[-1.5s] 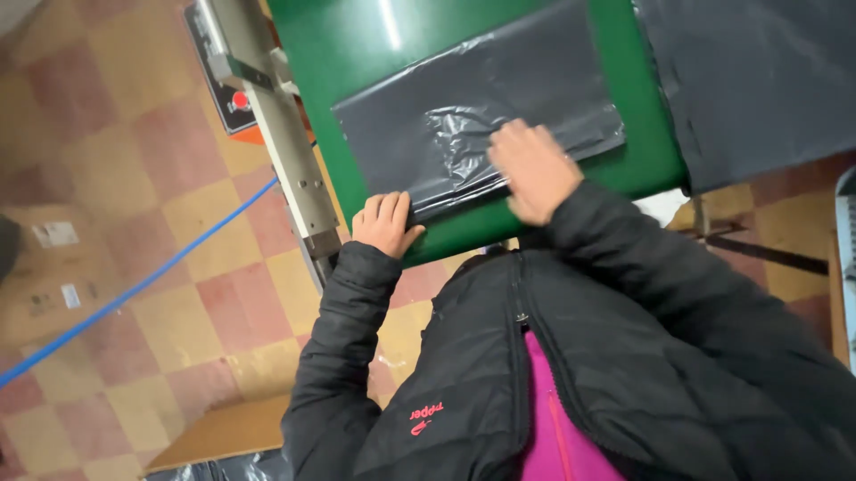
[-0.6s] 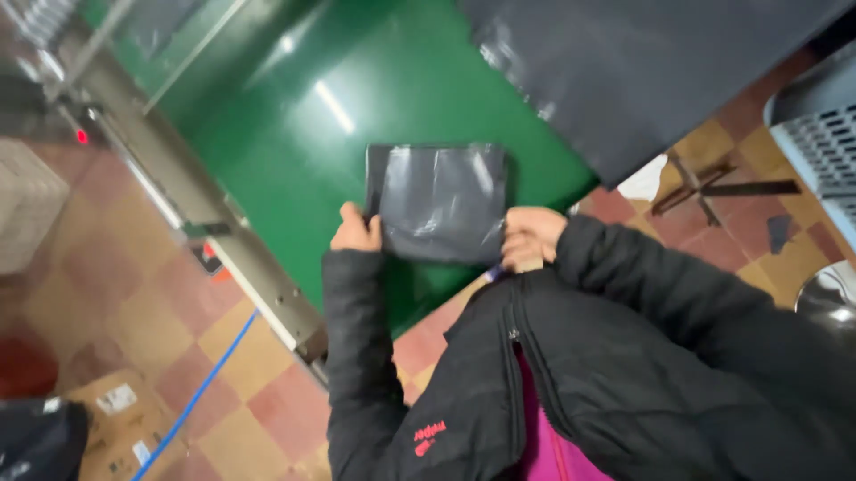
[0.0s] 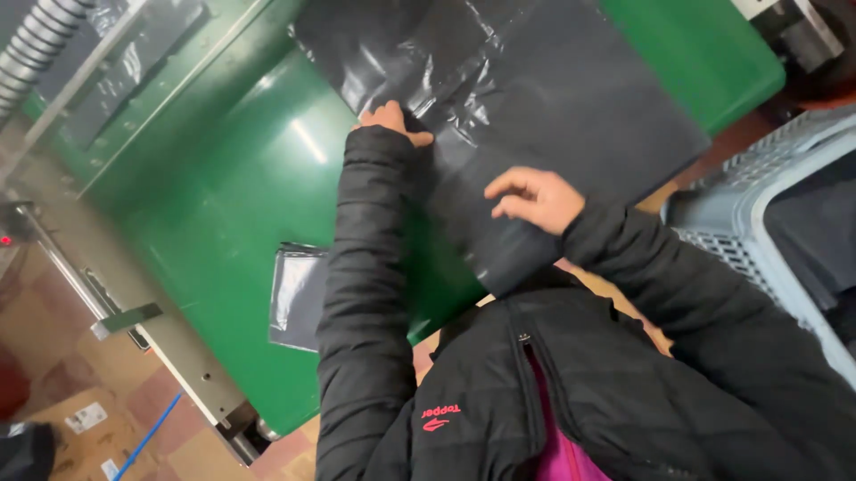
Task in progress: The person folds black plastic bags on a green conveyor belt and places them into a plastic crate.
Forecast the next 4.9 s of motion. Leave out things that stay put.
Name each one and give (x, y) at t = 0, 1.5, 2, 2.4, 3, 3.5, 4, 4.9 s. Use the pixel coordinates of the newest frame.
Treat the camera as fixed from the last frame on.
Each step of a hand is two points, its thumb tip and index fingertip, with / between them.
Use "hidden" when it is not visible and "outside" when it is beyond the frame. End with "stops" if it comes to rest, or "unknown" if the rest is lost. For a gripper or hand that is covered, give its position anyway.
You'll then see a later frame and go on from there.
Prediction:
black plastic bag: (305, 297) (305, 297) (305, 297) (305, 297) (305, 297) (305, 297) (305, 297) (346, 307)
black plastic bag: (508, 114) (497, 65) (497, 118) (515, 144) (520, 162) (557, 169) (566, 201) (343, 299)
left hand: (430, 136)/(396, 108) (410, 68)/(375, 52) (339, 150)/(392, 126) (475, 226)/(442, 195) (513, 257)/(513, 249) (486, 157)/(473, 157) (489, 237)/(478, 230) (301, 277)/(270, 277)
right hand: (503, 205)/(490, 196) outside (595, 96)/(581, 91) (610, 154)/(601, 145) (528, 252)/(508, 227) (607, 216)/(591, 203) (599, 217)/(603, 209) (392, 317)/(392, 286)

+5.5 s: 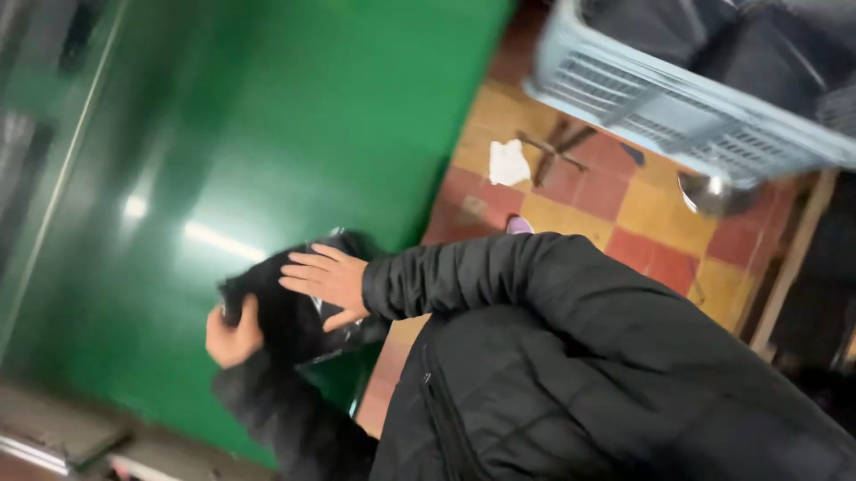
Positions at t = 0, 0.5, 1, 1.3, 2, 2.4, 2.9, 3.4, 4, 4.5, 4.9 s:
black plastic bag: (305, 310) (521, 209) (726, 161) hidden hidden hidden hidden hidden hidden hidden hidden
black plastic bag: (297, 301) (541, 198) (735, 149) (715, 146) (698, 155) (698, 155) hidden hidden hidden hidden hidden
black plastic bag: hidden hidden hidden hidden (67, 355) (67, 355) (179, 411) (176, 292) (179, 278) (159, 283) (123, 296)
black plastic bag: hidden hidden hidden hidden (251, 218) (251, 218) (276, 140) (333, 49) stops
left hand: (251, 297)/(237, 297) (572, 250)/(568, 227) (598, 234)/(602, 218) (586, 234)/(589, 221) (389, 297)/(391, 295) (299, 427)/(308, 400) outside (111, 338)/(64, 343) (180, 424)/(180, 430) (197, 434)/(189, 443) (157, 426)/(120, 446)
right hand: (332, 329)/(289, 278) (626, 194)/(620, 176) (796, 140)/(803, 120) (777, 142)/(810, 119) (676, 96)/(686, 60) (408, 212)/(391, 225) (330, 101)/(311, 102) (279, 230)/(297, 239) (223, 174)/(239, 173) (93, 140)/(93, 122) (73, 175)/(40, 148)

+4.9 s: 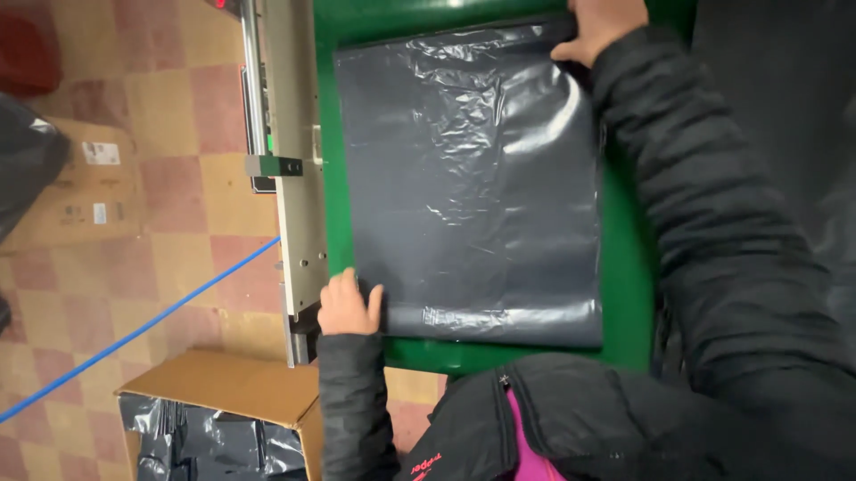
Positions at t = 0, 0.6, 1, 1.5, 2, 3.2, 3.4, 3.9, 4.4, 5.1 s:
black plastic bag: (471, 187) (493, 260) (500, 293) (536, 323) (514, 306) (432, 286) stops
black plastic bag: (789, 147) (789, 147) (789, 147) (789, 147) (789, 147) (654, 232) (640, 215) (639, 190) (632, 179) (651, 206)
left hand: (380, 287)/(350, 269) (343, 193)/(414, 192) (413, 322)/(386, 276) (485, 373)/(491, 360) (457, 291)/(440, 271) (653, 270)/(659, 259) (574, 108)/(581, 94) (579, 137)/(564, 127) (578, 128)/(615, 134) (646, 307)/(654, 269)
right hand: (554, 49)/(574, 3) (593, 263)/(594, 262) (595, 335)/(589, 329) (505, 378)/(490, 355) (558, 346)/(536, 338) (825, 250)/(823, 232) unknown

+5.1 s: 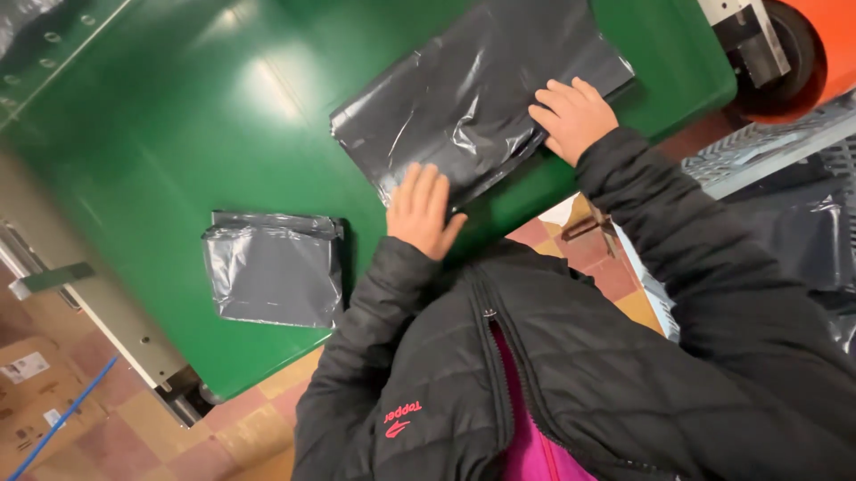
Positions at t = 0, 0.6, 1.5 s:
black plastic bag: (481, 104) (485, 171) (489, 226)
left hand: (455, 209)/(431, 170) (467, 205)/(469, 211) (421, 280)/(398, 272)
right hand: (550, 140)/(533, 108) (497, 237)/(479, 219) (555, 191)/(558, 158)

